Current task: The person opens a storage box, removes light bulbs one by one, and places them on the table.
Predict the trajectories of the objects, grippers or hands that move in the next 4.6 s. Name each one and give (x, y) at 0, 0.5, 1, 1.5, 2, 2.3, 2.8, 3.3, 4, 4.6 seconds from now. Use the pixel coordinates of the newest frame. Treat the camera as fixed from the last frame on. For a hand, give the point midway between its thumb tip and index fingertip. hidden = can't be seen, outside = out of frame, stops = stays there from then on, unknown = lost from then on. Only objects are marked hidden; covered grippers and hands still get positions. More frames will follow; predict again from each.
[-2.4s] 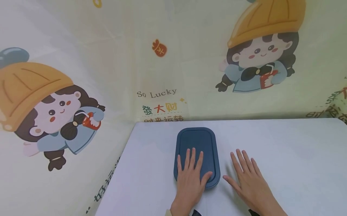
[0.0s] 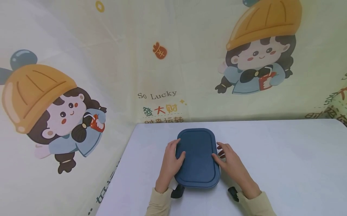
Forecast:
left hand: (182, 147) (178, 148) (178, 150) (179, 151) (178, 150) (178, 150) (178, 150) (178, 151) (177, 150) (175, 148)

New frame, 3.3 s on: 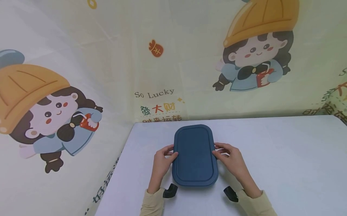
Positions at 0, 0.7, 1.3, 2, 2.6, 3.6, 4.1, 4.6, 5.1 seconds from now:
dark blue box lid: (195, 154) (194, 153) (192, 153) (184, 153) (178, 154) (167, 153) (161, 153) (156, 153) (151, 152)
left hand: (176, 150) (175, 149) (173, 147) (166, 148) (159, 147) (151, 148) (144, 148) (140, 148) (135, 145)
right hand: (214, 149) (214, 148) (212, 149) (204, 149) (198, 150) (187, 149) (180, 149) (174, 148) (168, 148)

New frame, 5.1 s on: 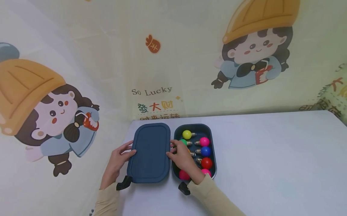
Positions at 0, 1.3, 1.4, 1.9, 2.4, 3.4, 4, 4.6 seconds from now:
dark blue box lid: (150, 153) (146, 156) (146, 156) (146, 157) stops
left hand: (133, 146) (130, 152) (130, 152) (131, 155) (130, 156) (128, 156) (131, 155) (145, 153)
right hand: (168, 148) (159, 153) (159, 153) (158, 157) (157, 160) (154, 158) (156, 157) (165, 155)

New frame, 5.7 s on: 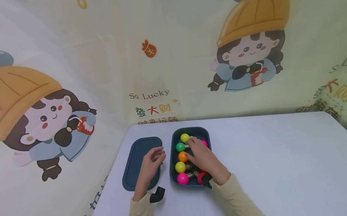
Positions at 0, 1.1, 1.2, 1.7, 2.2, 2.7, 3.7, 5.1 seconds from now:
left hand: (164, 153) (170, 152) stops
right hand: (185, 151) (195, 144) (194, 143) (191, 141) (189, 140) (187, 138) (183, 141) (188, 140)

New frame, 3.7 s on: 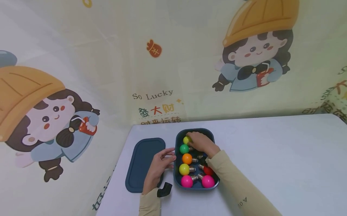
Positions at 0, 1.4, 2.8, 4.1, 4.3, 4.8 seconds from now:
yellow light bulb: (188, 140) (195, 138) (221, 140) (226, 144) stops
right hand: (187, 142) (192, 141) (221, 143) (226, 147) (226, 146) (224, 144)

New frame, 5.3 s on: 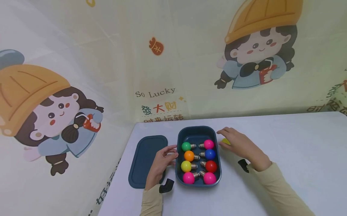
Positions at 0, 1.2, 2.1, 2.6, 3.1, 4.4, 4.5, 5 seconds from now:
green light bulb: (188, 146) (188, 146) (188, 146) (188, 146) (188, 146) (188, 144) (188, 143) (190, 140)
right hand: (220, 140) (201, 141) (192, 143) (189, 145) (188, 145) (187, 145) (187, 144) (188, 142)

